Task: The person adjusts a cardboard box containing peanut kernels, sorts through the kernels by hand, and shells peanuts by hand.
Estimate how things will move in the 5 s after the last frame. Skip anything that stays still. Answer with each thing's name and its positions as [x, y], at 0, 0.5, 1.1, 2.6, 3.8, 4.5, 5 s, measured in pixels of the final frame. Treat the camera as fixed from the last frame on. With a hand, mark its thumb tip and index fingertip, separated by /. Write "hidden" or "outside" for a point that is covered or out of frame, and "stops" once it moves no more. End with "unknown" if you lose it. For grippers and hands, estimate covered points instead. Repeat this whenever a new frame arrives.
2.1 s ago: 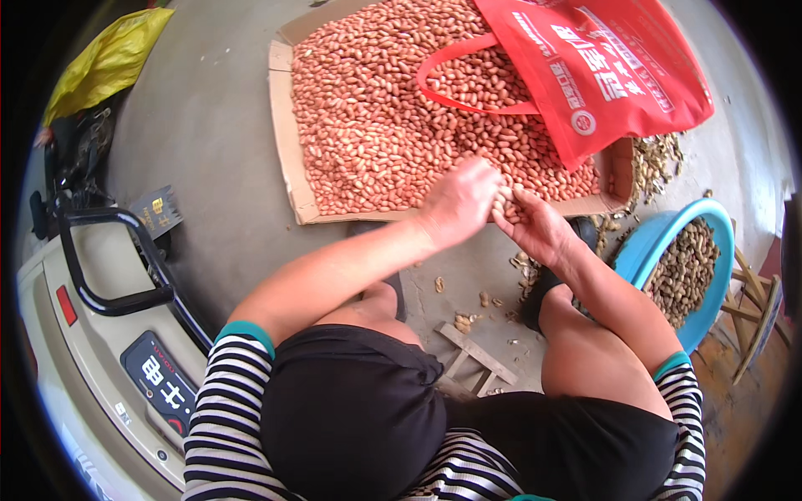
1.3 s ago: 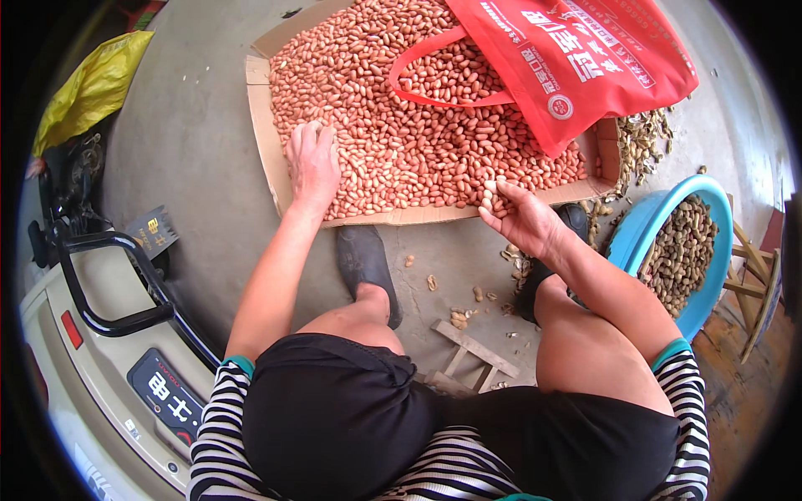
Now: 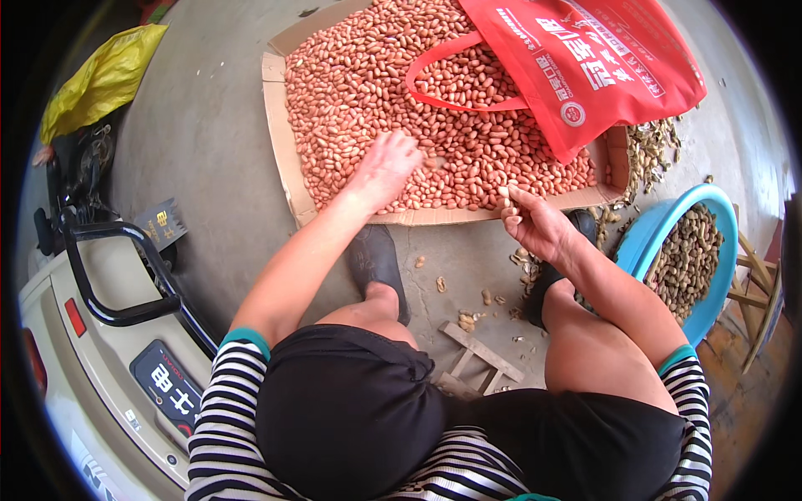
left hand: [407, 165]/[414, 161] [424, 155]/[428, 155] [446, 170]/[449, 170] [427, 154]/[436, 145] [440, 166]/[442, 160] [486, 171]/[482, 171] [259, 104]/[259, 93]

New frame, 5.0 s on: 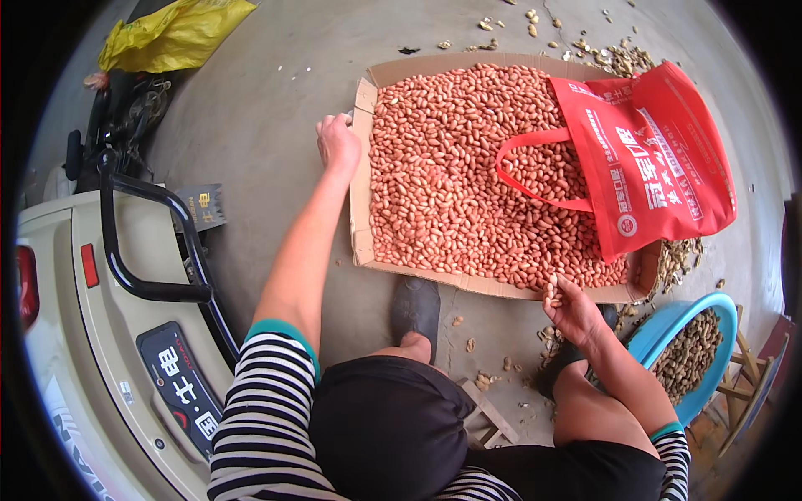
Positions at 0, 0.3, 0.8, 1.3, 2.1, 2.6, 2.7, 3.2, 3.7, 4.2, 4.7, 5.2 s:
left hand: [345, 127]/[347, 117] [356, 123]/[359, 113] [322, 225]/[324, 216] [326, 367]/[320, 365] [444, 176]/[455, 159] [445, 210]/[447, 200] [430, 218]/[432, 208] [444, 179]/[445, 174] [489, 226]/[489, 213] [429, 199]/[433, 192] [503, 206]/[501, 198] [494, 215]/[493, 212]

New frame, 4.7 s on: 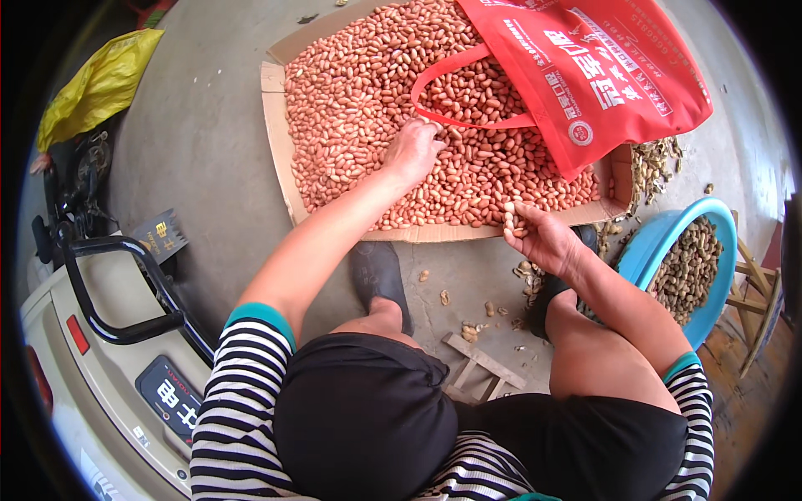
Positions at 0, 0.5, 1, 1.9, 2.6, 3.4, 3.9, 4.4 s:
left hand: [441, 144]/[437, 136] [431, 156]/[430, 153] [445, 127]/[444, 118] [503, 208]/[503, 208] [388, 143]/[388, 135] [448, 164]/[454, 159] [472, 174]/[480, 170] [492, 180]/[497, 174]

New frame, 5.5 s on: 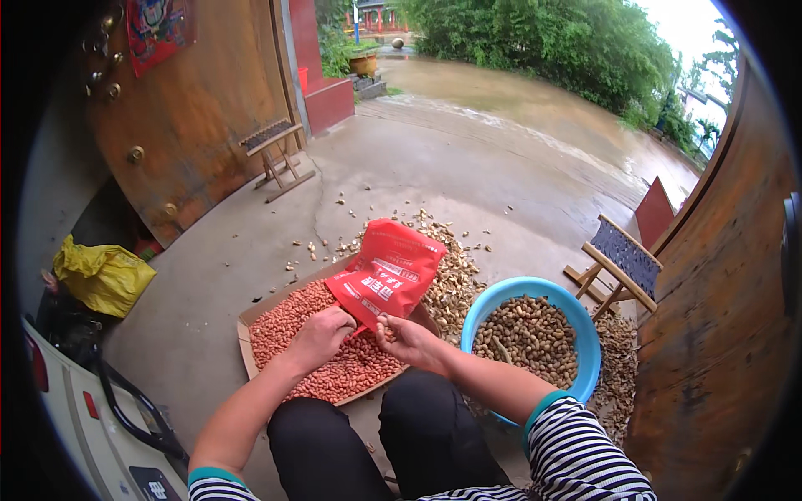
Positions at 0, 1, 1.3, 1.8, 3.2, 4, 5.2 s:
handful of peanut kernels: [388, 333] [436, 318] [420, 336] [411, 362] [405, 379] [415, 383] [411, 384]
left hand: [349, 330]/[352, 327] [315, 383]/[315, 382] [368, 370]/[371, 363] [333, 383]/[335, 376] [390, 370]/[390, 368] [326, 368]/[329, 361] [359, 385]/[363, 381]
right hand: [389, 315]/[379, 318] [429, 306]/[426, 310] [411, 324]/[406, 329] [404, 353]/[399, 357] [400, 368]/[393, 372] [410, 372]/[403, 376] [406, 374]/[399, 379]

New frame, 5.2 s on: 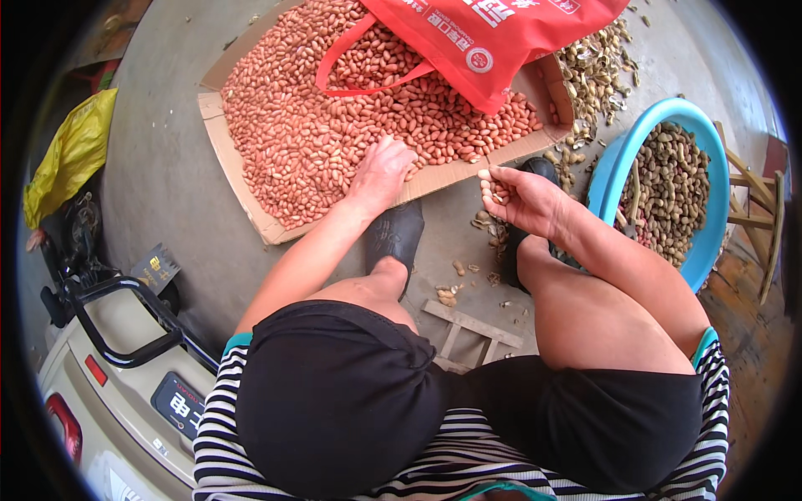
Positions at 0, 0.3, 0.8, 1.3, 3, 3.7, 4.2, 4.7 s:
left hand: [404, 166]/[412, 160] [416, 168]/[416, 167] [453, 177]/[456, 171] [416, 163]/[420, 160] [321, 135]/[317, 128] [364, 170]/[365, 160] [296, 126]/[297, 114] [440, 144]/[457, 125]

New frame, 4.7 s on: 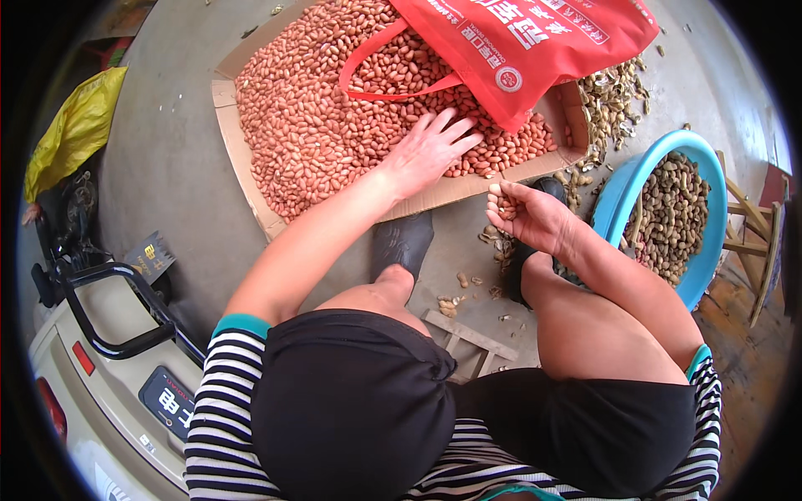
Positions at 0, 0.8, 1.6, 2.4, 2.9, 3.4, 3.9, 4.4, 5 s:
left hand: [457, 156]/[475, 138] [414, 153]/[420, 146] [420, 149]/[419, 145] [465, 170]/[463, 166] [432, 144]/[426, 147] [490, 182]/[488, 178] [386, 152]/[385, 147] [358, 146]/[351, 143] [306, 151]/[306, 153]
right hand: [504, 182]/[489, 191] [510, 180]/[495, 187] [505, 177]/[491, 184] [505, 173]/[488, 179] [502, 170]/[486, 174] [505, 168]/[490, 173] [506, 170]/[490, 176] stops

